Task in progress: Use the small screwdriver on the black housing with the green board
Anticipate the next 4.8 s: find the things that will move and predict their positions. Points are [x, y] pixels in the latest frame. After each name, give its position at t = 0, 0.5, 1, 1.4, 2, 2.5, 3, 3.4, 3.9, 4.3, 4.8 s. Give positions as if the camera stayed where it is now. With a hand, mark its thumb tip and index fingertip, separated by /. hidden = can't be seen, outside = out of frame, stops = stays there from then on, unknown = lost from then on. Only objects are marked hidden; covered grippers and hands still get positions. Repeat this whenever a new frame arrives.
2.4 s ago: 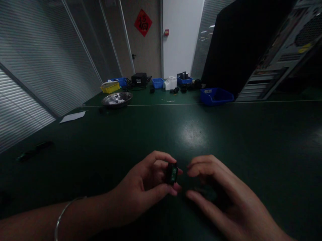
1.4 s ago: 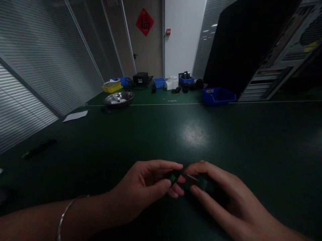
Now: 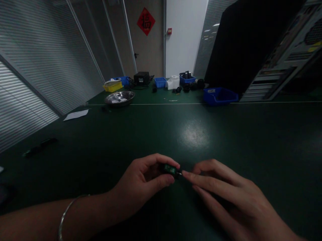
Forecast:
small green and black screwdriver: [197, 183] hidden hidden hidden [197, 187] [194, 198] hidden hidden hidden [203, 178] [207, 174]
small black housing: [170, 171] [170, 175] [170, 176] [171, 175] [171, 169] [170, 180] [169, 176] [169, 180] [171, 179] [168, 182] [170, 175]
tiny green circuit board: [170, 169] [170, 175] [170, 175] [170, 173] [170, 164] [171, 178] [169, 174] [171, 166] [173, 157] [175, 150] [175, 150]
left hand: [176, 181]/[180, 169] [179, 187]/[179, 173] [180, 187]/[178, 173] [179, 182]/[177, 171] [168, 164]/[179, 160] [183, 205]/[186, 171] [179, 187]/[182, 169] [177, 188]/[186, 179] [176, 180]/[185, 175] [174, 178]/[185, 165] [180, 186]/[173, 171]
right hand: [202, 190]/[179, 177] [204, 190]/[179, 177] [198, 196]/[175, 179] [197, 191]/[174, 176] [200, 195]/[176, 172] [202, 205]/[174, 184] [197, 195]/[175, 189] [199, 195]/[179, 187] [197, 191]/[179, 181] [201, 185]/[188, 172] [202, 175]/[197, 176]

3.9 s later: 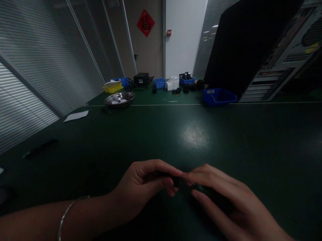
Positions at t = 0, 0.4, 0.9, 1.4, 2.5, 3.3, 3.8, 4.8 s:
small green and black screwdriver: hidden [202, 179] [206, 174] [188, 151] [208, 202] [196, 213] [194, 180] [189, 178]
small black housing: [170, 179] [168, 182] [169, 176] [168, 170] [178, 184] [177, 182] [169, 177] [165, 168]
tiny green circuit board: [173, 158] [174, 151] [174, 151] [174, 151] [187, 185] hidden hidden [165, 166]
left hand: [176, 181]/[184, 175] [174, 179]/[184, 166] [179, 187]/[173, 172] [177, 182]/[176, 169] [185, 192]/[191, 174] [189, 203]/[196, 185] [170, 173]/[181, 161] [173, 175]/[178, 163]
right hand: [196, 191]/[179, 182] [200, 185]/[187, 173] [201, 175]/[196, 176] [182, 153]/[181, 147] [191, 195]/[187, 180] [191, 203]/[171, 183] [186, 190]/[181, 160] [189, 184]/[171, 173]

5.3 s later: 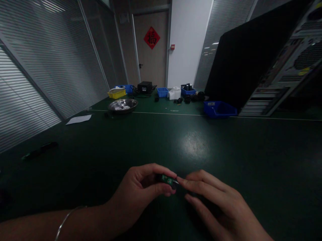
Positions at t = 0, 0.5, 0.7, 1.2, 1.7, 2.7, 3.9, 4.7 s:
small green and black screwdriver: [190, 191] [190, 193] [192, 188] [188, 194] [192, 197] [189, 198] [197, 185] [197, 186]
small black housing: [167, 181] [169, 183] [165, 171] [173, 176] [174, 180] [165, 184] [170, 193] [173, 205]
tiny green circuit board: [167, 179] [166, 180] [165, 168] [172, 174] [173, 176] [166, 184] [170, 188] [192, 212]
left hand: [176, 190]/[176, 177] [177, 189]/[177, 179] [172, 176]/[172, 165] [173, 180]/[176, 169] [178, 186]/[182, 167] [176, 195]/[176, 186] [179, 198]/[177, 193] outside/[182, 199]
right hand: [191, 197]/[174, 188] [190, 197]/[173, 189] [191, 194]/[175, 182] [190, 201]/[169, 186] [192, 204]/[170, 186] [194, 201]/[173, 197] [195, 189]/[180, 176] [192, 191]/[185, 190]

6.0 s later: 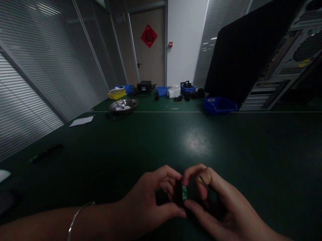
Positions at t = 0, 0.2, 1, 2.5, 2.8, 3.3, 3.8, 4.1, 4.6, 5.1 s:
small green and black screwdriver: [210, 192] [210, 194] [211, 191] [206, 199] [208, 201] [207, 200] [217, 195] [215, 196] [205, 190] [195, 188]
small black housing: [179, 192] [178, 192] [180, 192] [179, 193] [179, 192] [179, 190] [176, 184] [171, 176] [168, 171] [176, 172]
left hand: [192, 223]/[187, 191] [191, 219]/[187, 188] [191, 222]/[186, 183] [192, 221]/[183, 183] [192, 221]/[181, 184] [192, 213]/[184, 186] [179, 184]/[184, 178] [170, 171]/[179, 169] [168, 164]/[175, 162] [172, 168]/[177, 169]
right hand: [187, 201]/[195, 198] [192, 199]/[198, 203] [187, 199]/[194, 196] [192, 204]/[181, 197] [197, 208]/[186, 200] [196, 205]/[183, 196] [198, 190]/[188, 189] [196, 191]/[186, 189] [193, 196]/[182, 182] [193, 200]/[177, 182]

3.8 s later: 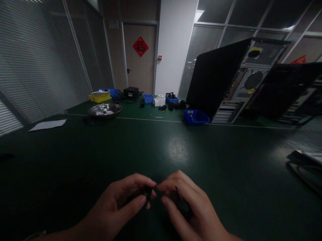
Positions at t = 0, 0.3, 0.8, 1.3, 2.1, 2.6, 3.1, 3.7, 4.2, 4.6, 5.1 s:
small green and black screwdriver: [182, 203] [180, 204] [174, 199] [164, 198] [163, 192] hidden hidden hidden hidden [165, 201] [173, 194]
small black housing: [147, 195] [144, 187] [141, 182] [149, 182] [141, 184] [142, 187] [142, 186] [142, 186] [144, 187] [144, 179] [148, 178]
tiny green circuit board: hidden hidden hidden hidden [141, 182] [142, 186] [142, 183] [143, 184] [142, 183] [143, 177] [150, 173]
left hand: [150, 195]/[156, 188] [143, 182]/[153, 179] [142, 174]/[149, 172] [146, 178]/[152, 179] [149, 190]/[152, 181] [150, 195]/[152, 186] [150, 191]/[152, 182] [151, 191]/[150, 183] [152, 192]/[151, 183] [150, 186]/[153, 174] [140, 179]/[149, 167]
right hand: [167, 200]/[157, 199] [165, 201]/[155, 200] [162, 206]/[153, 192] [162, 211]/[148, 193] [167, 196]/[148, 184] [171, 203]/[150, 189] [174, 208]/[151, 183] [168, 206]/[145, 188] [164, 202]/[146, 189] [166, 219]/[147, 194] [170, 207]/[153, 179]

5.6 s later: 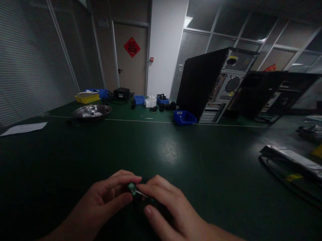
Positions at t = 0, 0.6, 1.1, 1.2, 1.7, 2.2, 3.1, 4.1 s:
small green and black screwdriver: [150, 199] [147, 193] [147, 193] [151, 194] [158, 183] [155, 186] [160, 191] [152, 196]
small black housing: [132, 190] [129, 186] [130, 188] [130, 189] [128, 211] [127, 210] [135, 192] [135, 200]
tiny green circuit board: [132, 189] [129, 184] [131, 186] [131, 185] [136, 195] [140, 206] [145, 197] [139, 201]
left hand: [136, 192]/[140, 181] [133, 190]/[134, 181] [133, 193]/[131, 184] [132, 191]/[130, 184] [139, 217]/[146, 213] [140, 227]/[144, 192] [136, 205]/[142, 182] [140, 220]/[144, 191]
right hand: [147, 214]/[132, 189] [151, 196]/[131, 189] [149, 198]/[131, 190] [149, 196]/[132, 189] [154, 185]/[143, 180] [152, 192]/[141, 187] [150, 208]/[146, 197] [145, 209]/[140, 202]

